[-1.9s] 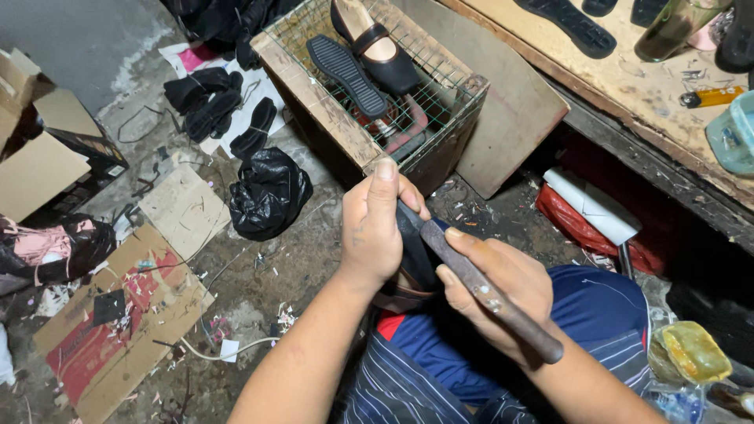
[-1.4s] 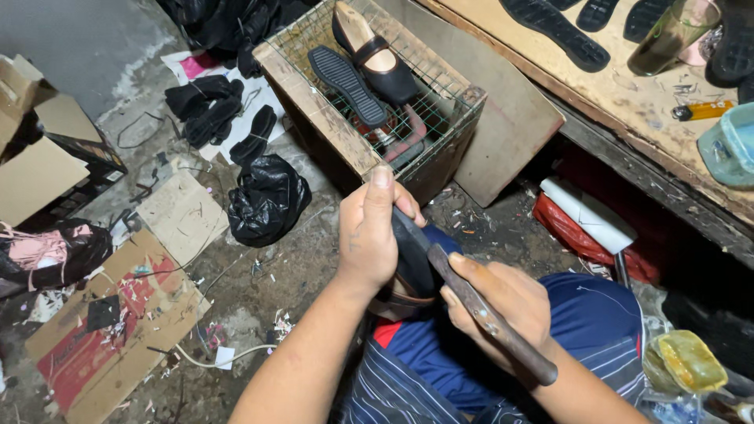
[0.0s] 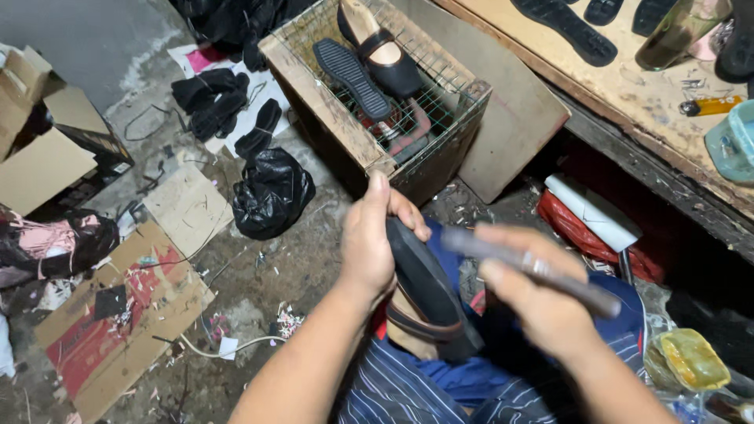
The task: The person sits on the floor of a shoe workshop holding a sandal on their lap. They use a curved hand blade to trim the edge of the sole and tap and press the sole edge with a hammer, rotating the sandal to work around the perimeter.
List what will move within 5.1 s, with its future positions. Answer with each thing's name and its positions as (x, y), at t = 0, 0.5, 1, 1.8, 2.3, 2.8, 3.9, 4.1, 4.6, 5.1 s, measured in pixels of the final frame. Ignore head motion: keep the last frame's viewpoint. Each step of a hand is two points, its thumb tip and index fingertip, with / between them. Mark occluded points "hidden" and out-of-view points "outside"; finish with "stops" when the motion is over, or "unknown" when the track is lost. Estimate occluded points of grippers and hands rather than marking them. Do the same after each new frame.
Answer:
black strapped sandal on a wooden last: (426, 294) (459, 326) (457, 319) (465, 318) (479, 338) (452, 331) (454, 330) (456, 328) (468, 337) (476, 339)
curved dark metal hand tool: (533, 267) (511, 299) (516, 310) (487, 256) (532, 304) (534, 365) (517, 335) (521, 334) (499, 279) (517, 294)
left hand: (372, 180)/(403, 222) (426, 223)/(449, 254) (437, 219)/(454, 250) (426, 211)/(454, 243) (442, 238)/(475, 285) (398, 215)/(425, 252) (413, 217)/(430, 250) (416, 216)/(432, 250) (429, 212)/(450, 246) (438, 221)/(463, 265)
right hand: (485, 268)/(482, 233) (478, 301)/(481, 269) (474, 293)/(475, 260) (461, 264)/(455, 236) (483, 312)/(521, 246) (492, 352)/(500, 320) (481, 325)/(484, 295) (480, 317)/(485, 287) (465, 279)/(470, 249) (476, 297)/(510, 246)

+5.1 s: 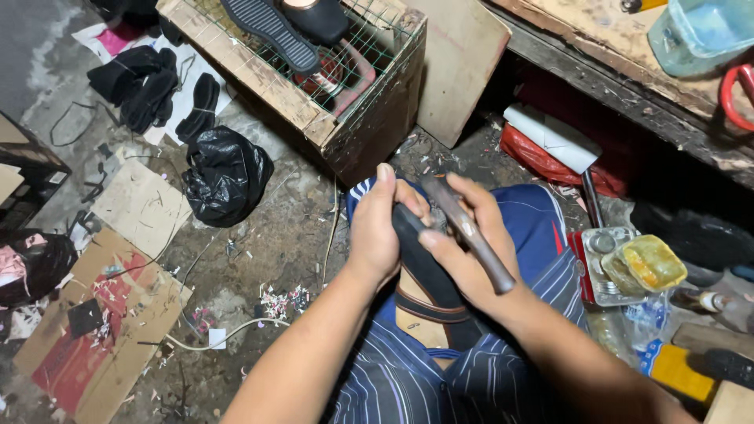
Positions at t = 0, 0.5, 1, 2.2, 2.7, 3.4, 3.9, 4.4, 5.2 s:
black strapped sandal on a wooden last: (434, 285) (418, 275) (427, 283) (383, 282) (402, 277) (411, 242) (402, 233) (403, 224) (429, 243)
curved dark metal hand tool: (469, 232) (487, 291) (487, 292) (448, 304) (443, 219) (480, 211) (511, 310) (506, 306) (499, 237)
left hand: (378, 171)/(411, 213) (353, 162)/(390, 202) (373, 168)/(409, 208) (336, 191)/(348, 200) (353, 179)/(373, 194) (459, 284)/(412, 202) (444, 243)/(420, 202) (442, 239)/(417, 196) (467, 265)/(428, 182)
right hand: (429, 243)/(457, 184) (447, 281)/(449, 245) (439, 266)/(439, 233) (421, 304)/(425, 291) (407, 228)/(408, 205) (441, 220)/(444, 201) (463, 308)/(482, 292) (457, 290)/(478, 283) (449, 238)/(450, 230)

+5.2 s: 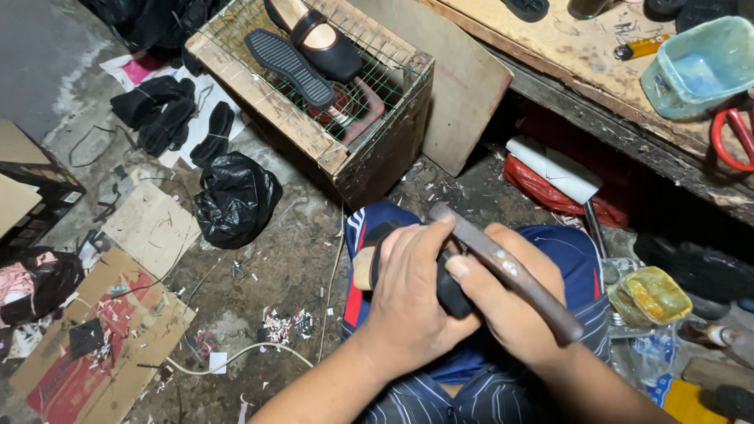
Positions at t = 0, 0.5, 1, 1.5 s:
black strapped sandal on a wooden last: (441, 273) (444, 287) (475, 286) (467, 289)
curved dark metal hand tool: (508, 269) (572, 311) (619, 381) (605, 415)
left hand: (477, 295)/(441, 216) (521, 349)/(475, 246) (524, 356)/(532, 296) (539, 362)/(528, 311)
right hand: (459, 268)/(460, 261) (518, 320)/(519, 304) (571, 370)/(580, 359) (557, 391)/(589, 396)

